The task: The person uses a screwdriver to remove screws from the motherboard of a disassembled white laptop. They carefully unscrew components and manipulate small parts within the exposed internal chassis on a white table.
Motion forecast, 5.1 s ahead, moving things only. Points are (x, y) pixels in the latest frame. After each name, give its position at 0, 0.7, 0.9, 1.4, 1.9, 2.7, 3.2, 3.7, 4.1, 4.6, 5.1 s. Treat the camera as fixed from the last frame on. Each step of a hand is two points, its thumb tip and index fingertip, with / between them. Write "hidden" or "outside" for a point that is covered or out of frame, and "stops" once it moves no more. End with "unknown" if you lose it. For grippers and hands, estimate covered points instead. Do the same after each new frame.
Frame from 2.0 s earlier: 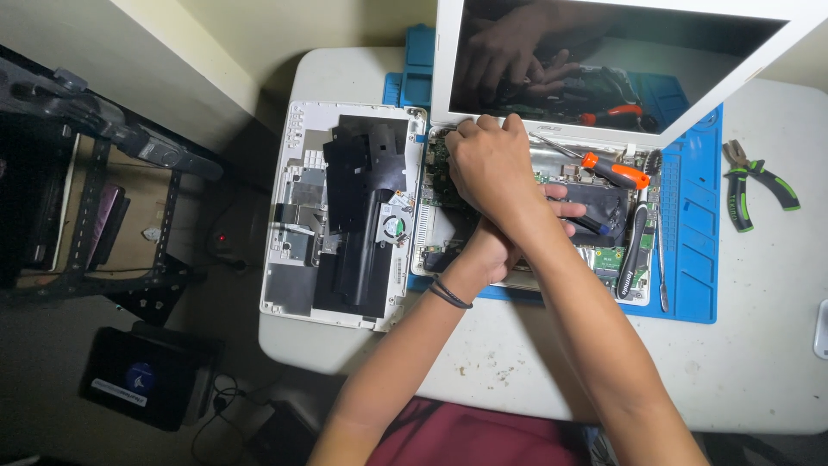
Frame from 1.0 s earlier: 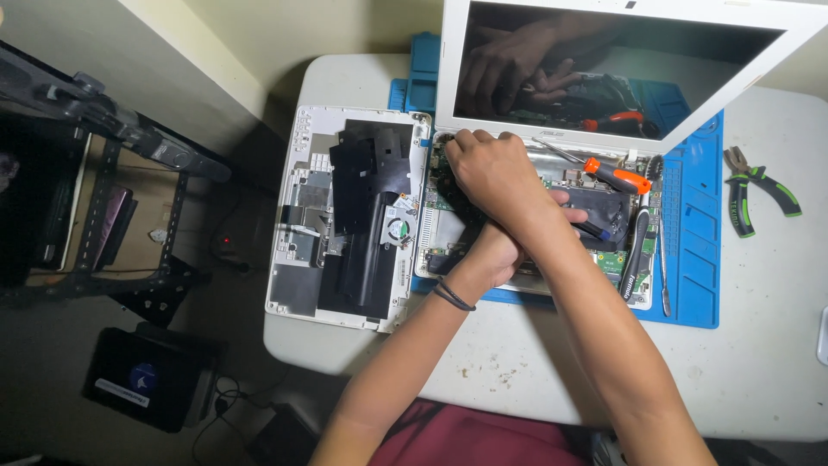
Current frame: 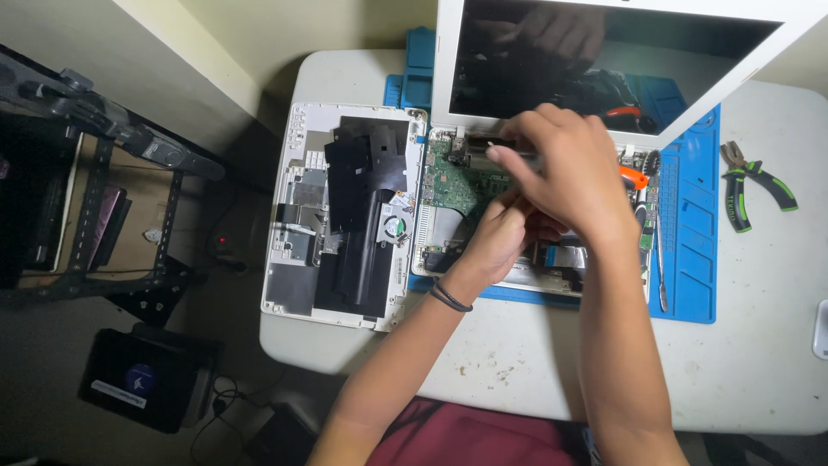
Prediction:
black precision screwdriver with blue cap: (563, 202) (519, 139) (514, 128) (503, 126) (483, 100) (466, 105) (475, 116) (478, 122) (483, 116) (488, 121) (505, 119)
left hand: (537, 192)/(557, 190) (492, 157)/(517, 151) (522, 179)/(541, 180) (521, 183)/(536, 185) (521, 187)/(535, 190) (521, 180)/(531, 179) (521, 179)/(530, 183) (520, 186)/(517, 193) (526, 202)/(534, 209) (518, 179)/(532, 190) (517, 181)/(528, 195)
right hand: (498, 152)/(507, 139) (550, 133)/(544, 126) (550, 120)/(545, 112) (536, 124)/(525, 111) (498, 85)/(497, 81) (464, 79)/(481, 91) (491, 93)/(491, 92) (490, 98)/(501, 101) (467, 105)/(488, 106) (536, 164)/(491, 112) (489, 136)/(514, 109)

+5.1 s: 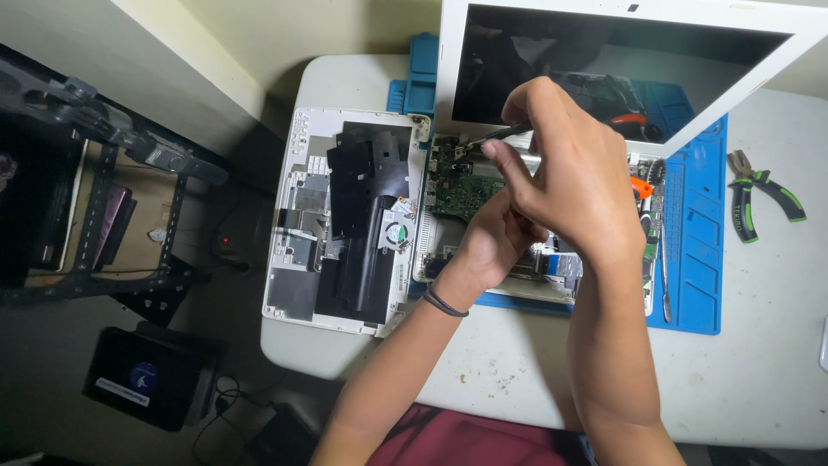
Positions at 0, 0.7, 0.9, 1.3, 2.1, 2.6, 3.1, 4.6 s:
black precision screwdriver with blue cap: (507, 132) (520, 131) (573, 127) (517, 131) (636, 144) (612, 150) (537, 145) (487, 135)
left hand: (520, 190)/(531, 204) (526, 197)/(538, 190) (500, 183)/(521, 172) (516, 194)/(532, 184) (498, 175)/(515, 163) (541, 196)/(527, 155) (570, 239)/(563, 226) (561, 243)/(556, 213)
right hand: (491, 149)/(516, 122) (554, 125)/(553, 113) (605, 119)/(614, 113) (542, 125)/(541, 119) (672, 118)/(692, 120) (638, 128)/(650, 128) (563, 128)/(566, 127) (503, 149)/(484, 106)

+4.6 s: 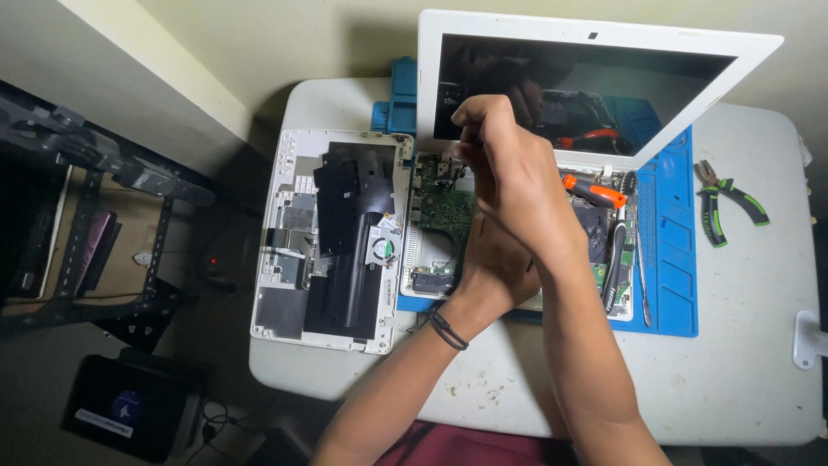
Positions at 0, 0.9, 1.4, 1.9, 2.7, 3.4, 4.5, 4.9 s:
black precision screwdriver with blue cap: (468, 150) (486, 144) (482, 131) (476, 133) (500, 128) (510, 133) (507, 150) (512, 146)
left hand: (545, 251)/(539, 223) (477, 162)/(484, 142) (481, 144)/(469, 155) (484, 141)/(451, 156) (491, 144)/(476, 150) (499, 149)/(491, 150) (463, 141)/(475, 145) (466, 137)/(478, 142)
right hand: (484, 163)/(464, 123) (509, 143)/(464, 106) (478, 132)/(473, 83) (498, 135)/(458, 86) (484, 136)/(483, 87) (511, 143)/(510, 118) (527, 130)/(533, 126) (525, 133)/(531, 125)

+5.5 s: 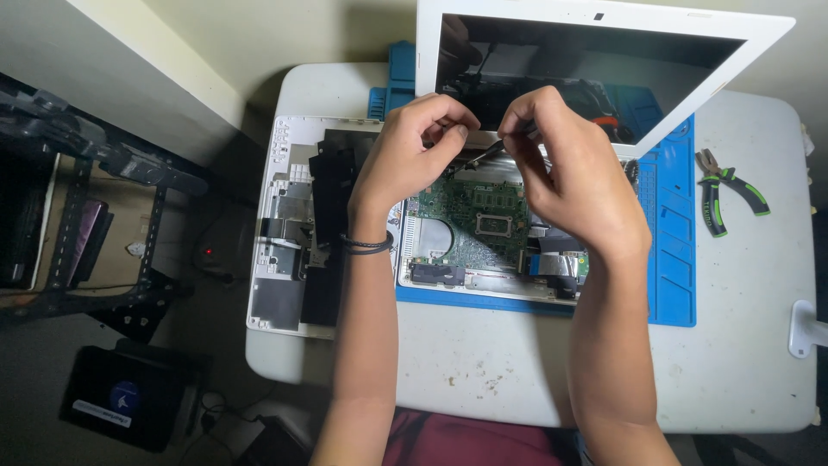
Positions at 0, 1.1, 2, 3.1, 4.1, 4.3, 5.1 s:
black precision screwdriver with blue cap: (498, 146) (575, 133) (590, 142) (589, 143) (603, 154) (617, 152) (602, 154)
left hand: (464, 129)/(476, 130) (468, 174)/(479, 174) (502, 174)/(513, 167) (507, 172)/(512, 162) (551, 164)/(555, 162) (566, 159)/(578, 155) (589, 165)/(592, 159)
right hand: (528, 150)/(514, 131) (596, 109)/(620, 110) (608, 117)/(631, 117) (606, 119)/(630, 117) (623, 136)/(635, 135) (624, 140)/(633, 137) (634, 158)/(620, 147)

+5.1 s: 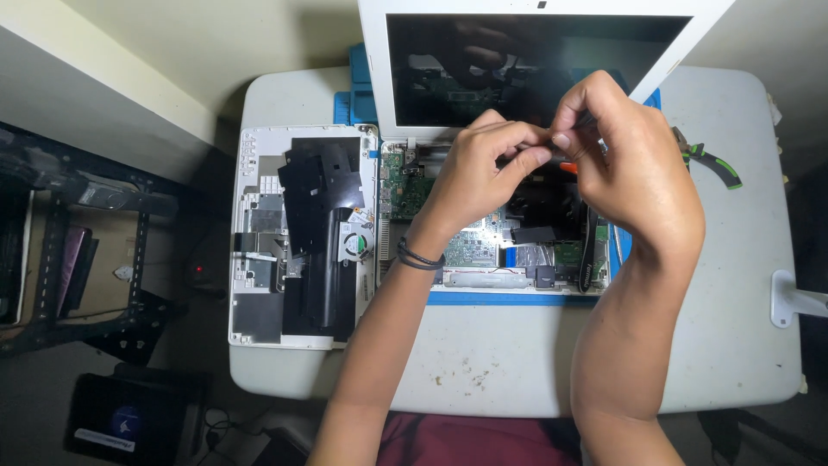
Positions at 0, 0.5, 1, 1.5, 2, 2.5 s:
black precision screwdriver with blue cap: (559, 142) (556, 146) (548, 143) (551, 137) (559, 147) (548, 156)
left hand: (548, 155)/(552, 148) (543, 159)/(554, 144) (546, 157)/(539, 150) (550, 159)/(543, 145) (551, 158)/(536, 155) (490, 186)/(489, 177)
right hand: (590, 145)/(572, 135) (572, 123)/(545, 119) (553, 122)/(536, 96) (578, 139)/(528, 116) (564, 124)/(563, 110) (565, 130)/(575, 125)

